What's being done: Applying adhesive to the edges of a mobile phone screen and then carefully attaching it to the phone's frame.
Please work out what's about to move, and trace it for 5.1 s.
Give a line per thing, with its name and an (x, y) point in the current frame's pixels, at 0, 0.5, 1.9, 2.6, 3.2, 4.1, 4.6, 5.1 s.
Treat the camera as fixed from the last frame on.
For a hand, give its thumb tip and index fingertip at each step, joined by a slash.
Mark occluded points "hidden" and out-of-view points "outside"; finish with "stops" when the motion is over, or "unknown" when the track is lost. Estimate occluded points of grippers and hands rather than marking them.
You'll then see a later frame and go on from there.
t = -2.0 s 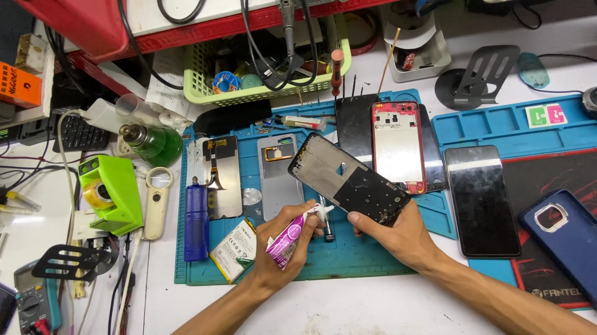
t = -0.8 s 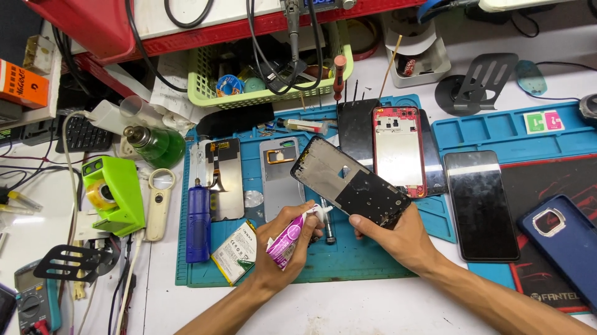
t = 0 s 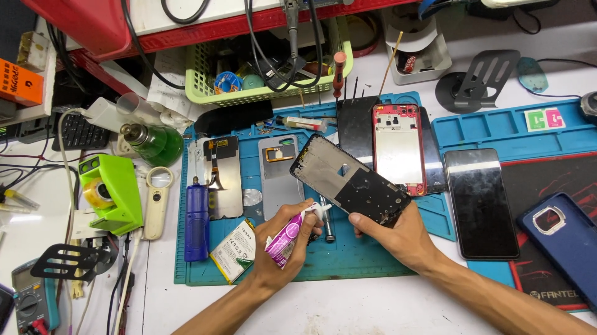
purple and white glue tube: (289, 234) (288, 236) (283, 233) (282, 233) (283, 233) (282, 232) (278, 229) (277, 230)
left hand: (314, 219)/(314, 203) (313, 219)/(315, 205) (309, 215)/(309, 202) (309, 215)/(309, 202) (308, 215)/(309, 202) (307, 214)/(307, 200) (303, 211)/(303, 198) (302, 210)/(302, 197)

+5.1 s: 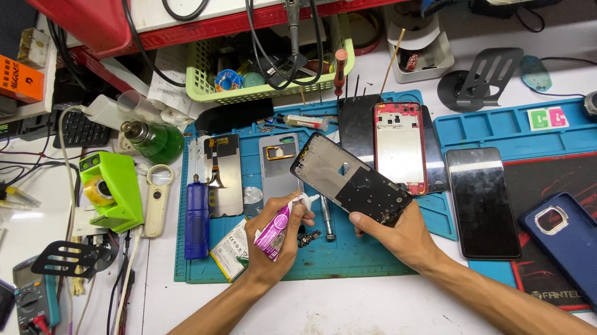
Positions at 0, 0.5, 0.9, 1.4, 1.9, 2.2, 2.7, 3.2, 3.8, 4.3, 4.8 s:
purple and white glue tube: (277, 228) (280, 230) (276, 228) (281, 233) (295, 237) (296, 238) (295, 239) (296, 238) (298, 241) (300, 238) (302, 240)
left hand: (302, 208)/(303, 195) (306, 211)/(305, 197) (303, 209)/(304, 195) (309, 214)/(313, 202) (328, 226)/(327, 212) (327, 228)/(328, 212) (326, 227)/(328, 212) (328, 228)/(328, 214) (330, 232)/(329, 219) stops
right hand: (352, 215)/(357, 221) (351, 215)/(357, 221) (351, 216)/(357, 226) (356, 207)/(356, 211) (353, 213)/(357, 203) (354, 214)/(358, 215) (361, 210)/(351, 200) (366, 204)/(352, 189) (360, 205)/(356, 197) (359, 206)/(355, 205) (359, 206)/(358, 210)

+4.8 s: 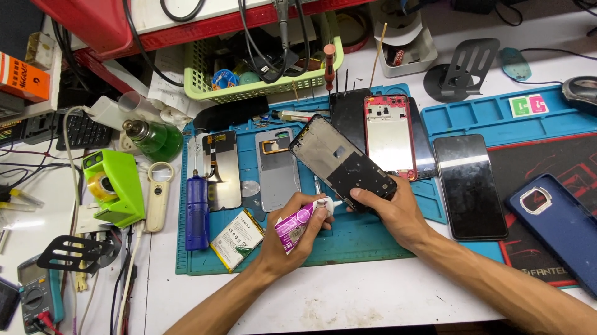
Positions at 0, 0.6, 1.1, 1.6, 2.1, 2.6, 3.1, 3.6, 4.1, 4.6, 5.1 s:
left hand: (326, 213)/(327, 205) (325, 213)/(327, 203) (324, 211)/(325, 203) (322, 210)/(324, 201) (322, 209)/(324, 201) (323, 211)/(324, 200) (322, 211)/(325, 200) (319, 208)/(322, 198) (319, 208)/(323, 196) (318, 207)/(322, 195) (315, 204)/(318, 191)

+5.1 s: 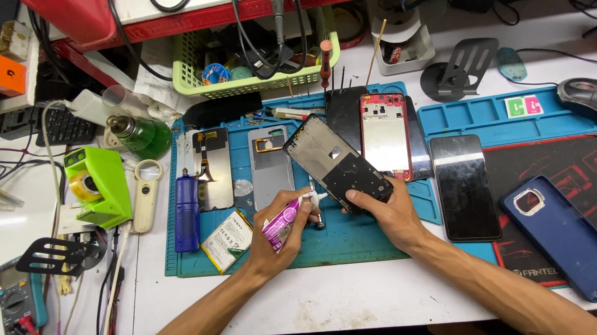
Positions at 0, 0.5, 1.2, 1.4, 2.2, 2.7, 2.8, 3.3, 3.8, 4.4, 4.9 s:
purple and white glue tube: (285, 221) (285, 219) (284, 219) (284, 219) (288, 223) (287, 221) (288, 222) (283, 220) (291, 231) (309, 238) (310, 237)
left hand: (310, 206)/(312, 193) (308, 206)/(311, 191) (307, 206)/(309, 190) (307, 205)/(308, 189) (311, 210)/(312, 192) (309, 208)/(312, 191) (310, 209)/(312, 192) (307, 206)/(307, 188) (319, 218)/(320, 205) (336, 231)/(336, 216) (334, 229)/(337, 212)
right hand: (346, 193)/(344, 195) (347, 192)/(344, 195) (347, 193)/(345, 194) (347, 193)/(344, 195) (347, 194)/(345, 198) (346, 194)/(344, 196) (346, 194)/(344, 196) (346, 195)/(345, 198) (347, 194)/(344, 199) (351, 195)/(365, 205) (349, 195)/(364, 206)

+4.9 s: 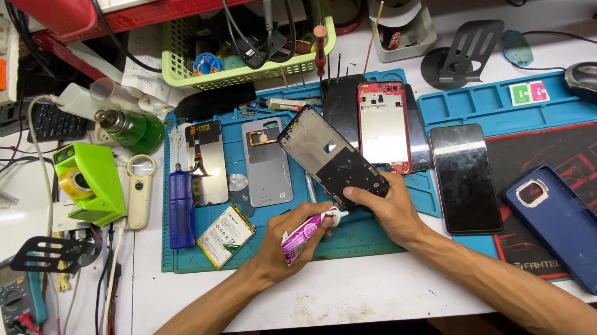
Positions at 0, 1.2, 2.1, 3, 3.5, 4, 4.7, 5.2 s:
left hand: (330, 225)/(332, 207) (330, 226)/(332, 209) (329, 224)/(331, 209) (328, 224)/(330, 206) (328, 225)/(331, 206) (327, 223)/(328, 204) (327, 224)/(328, 203) (323, 218)/(325, 198)
right hand: (346, 189)/(361, 200) (346, 190)/(359, 199) (345, 190)/(348, 198) (346, 190)/(350, 198) (347, 189)/(353, 198) (346, 189)/(350, 197) (347, 189)/(353, 198) (347, 190)/(356, 199)

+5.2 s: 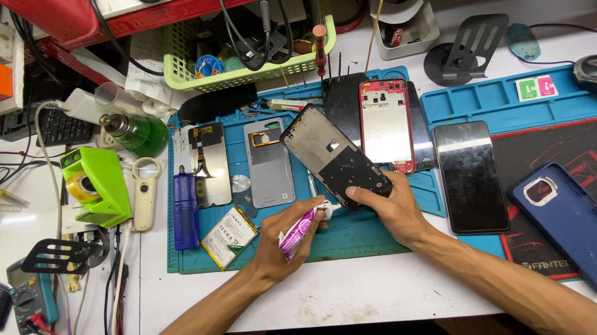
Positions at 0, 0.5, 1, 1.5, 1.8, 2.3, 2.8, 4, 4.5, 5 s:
purple and white glue tube: (299, 229) (297, 229) (296, 227) (296, 228) (295, 227) (299, 231) (293, 226) (302, 243) stops
left hand: (324, 219)/(326, 199) (321, 216)/(323, 199) (320, 216)/(321, 196) (319, 215)/(321, 197) (318, 214)/(320, 197) (322, 219)/(325, 200) (316, 212)/(318, 196) (331, 234)/(333, 212) stops
right hand: (349, 190)/(358, 199) (348, 190)/(355, 199) (347, 190)/(344, 193) (348, 191)/(344, 194) (347, 191)/(342, 192) (349, 190)/(358, 199) (347, 191)/(342, 194) (381, 157)/(340, 155) (377, 169)/(337, 162) (376, 174)/(337, 171)

